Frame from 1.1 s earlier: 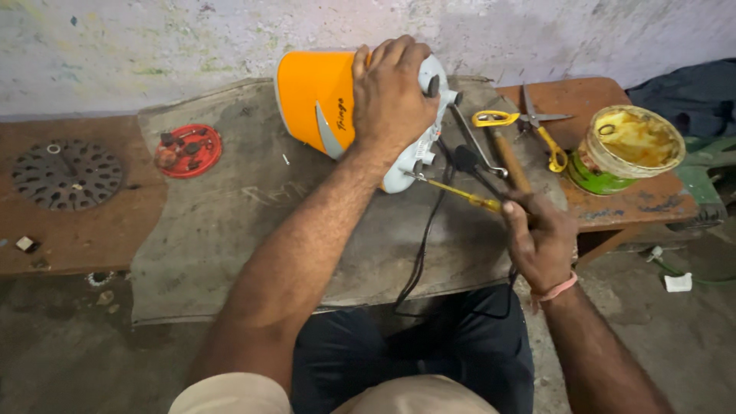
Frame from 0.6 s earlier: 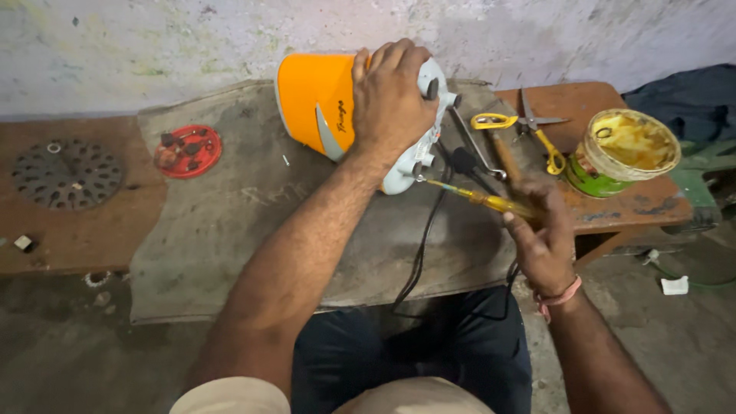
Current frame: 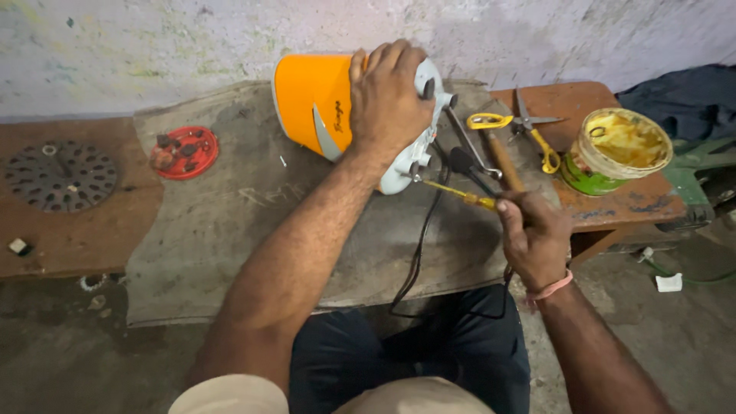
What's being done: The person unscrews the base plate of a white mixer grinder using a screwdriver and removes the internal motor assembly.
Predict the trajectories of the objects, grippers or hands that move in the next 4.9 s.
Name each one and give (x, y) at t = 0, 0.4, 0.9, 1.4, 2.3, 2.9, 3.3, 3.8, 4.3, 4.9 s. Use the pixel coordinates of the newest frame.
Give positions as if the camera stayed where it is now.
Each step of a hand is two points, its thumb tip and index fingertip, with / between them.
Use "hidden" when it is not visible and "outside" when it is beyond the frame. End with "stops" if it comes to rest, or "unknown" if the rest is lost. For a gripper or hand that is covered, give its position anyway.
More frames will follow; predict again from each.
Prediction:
yellow-handled screwdriver: (480, 200) (480, 199) (481, 201) (482, 200) (479, 197) (476, 197) (474, 191) (468, 193) (467, 198) (496, 190)
left hand: (429, 89)/(422, 57) (429, 88)/(422, 56) (444, 92)/(426, 60) (438, 83)/(424, 57) (435, 84)/(421, 59) (441, 93)/(426, 63) (440, 91)/(428, 65) (436, 92)/(423, 66) (435, 89)/(422, 64) (405, 94)/(401, 50)
right hand: (502, 203)/(505, 194) (503, 203)/(502, 196) (503, 204)/(501, 197) (503, 201)/(500, 195) (500, 203)/(499, 192) (504, 208)/(491, 194) (493, 204)/(495, 183) (490, 211)/(483, 192) (481, 217)/(480, 197) (486, 226)/(489, 218)

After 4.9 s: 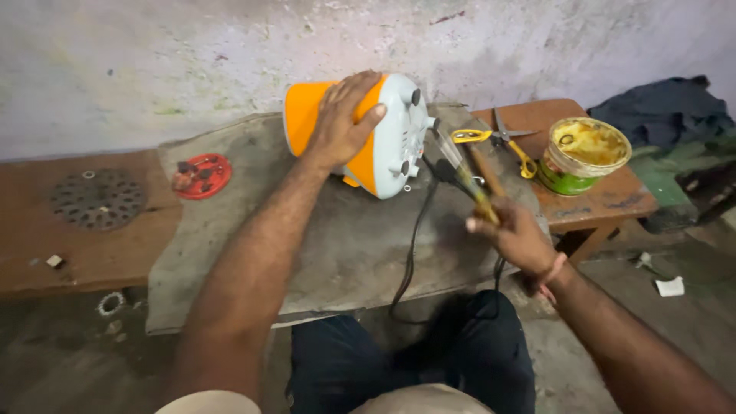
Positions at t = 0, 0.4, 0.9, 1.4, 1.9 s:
orange and white mixer grinder: (357, 132) (356, 135) (357, 135) (356, 104) (364, 136)
yellow-handled screwdriver: (475, 191) (454, 88) (430, 100) (478, 164) (465, 196)
left hand: (386, 110)/(381, 75) (294, 97)/(276, 100) (292, 85)/(295, 108) (347, 14)/(315, 17) (362, 98)/(336, 79)
right hand: (468, 223)/(472, 217) (433, 121)/(431, 105) (415, 131)/(413, 110) (458, 173)/(451, 165) (465, 213)/(468, 184)

